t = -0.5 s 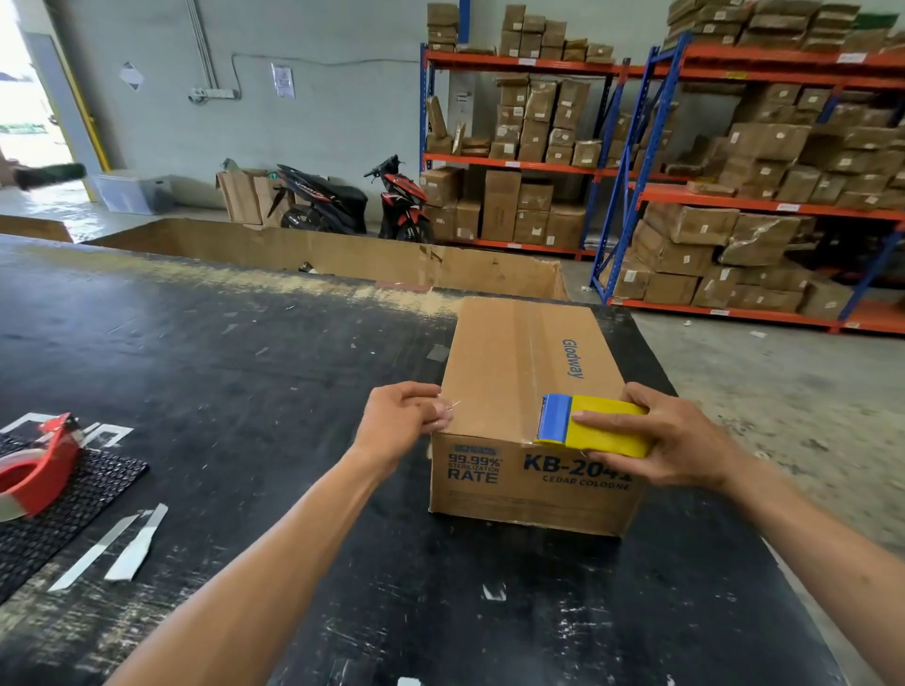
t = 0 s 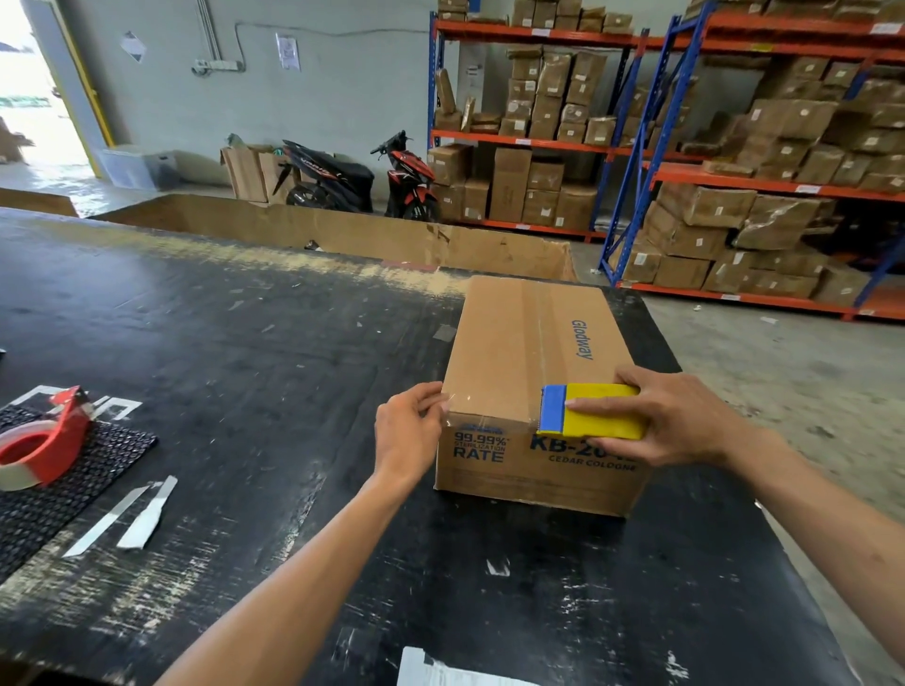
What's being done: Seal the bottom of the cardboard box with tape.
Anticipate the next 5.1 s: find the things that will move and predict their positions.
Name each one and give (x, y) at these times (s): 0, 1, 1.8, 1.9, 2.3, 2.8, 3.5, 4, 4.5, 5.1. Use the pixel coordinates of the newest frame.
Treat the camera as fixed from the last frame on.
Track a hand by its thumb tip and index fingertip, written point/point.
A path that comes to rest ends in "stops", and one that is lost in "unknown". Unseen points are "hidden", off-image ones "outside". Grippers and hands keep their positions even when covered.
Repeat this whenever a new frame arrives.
yellow and blue tape dispenser: (593, 410) (586, 415) (657, 424) (658, 423) (658, 425) (709, 440) (733, 441) (726, 447) (716, 453) (714, 402)
left hand: (445, 401)/(441, 380) (514, 424)/(516, 378) (516, 421)/(514, 374) (526, 426)/(525, 372) (584, 433)/(586, 385) (585, 434)/(586, 385) (669, 446)/(655, 394) (665, 443)/(651, 396) (666, 414)/(628, 380) (558, 435)/(550, 391)
right hand: (594, 437)/(565, 398) (591, 445)/(559, 404) (667, 460)/(629, 412) (667, 455)/(628, 415) (672, 456)/(629, 417) (730, 471)/(691, 423) (750, 471)/(718, 418) (738, 479)/(703, 434) (735, 483)/(703, 452) (708, 421)/(697, 382)

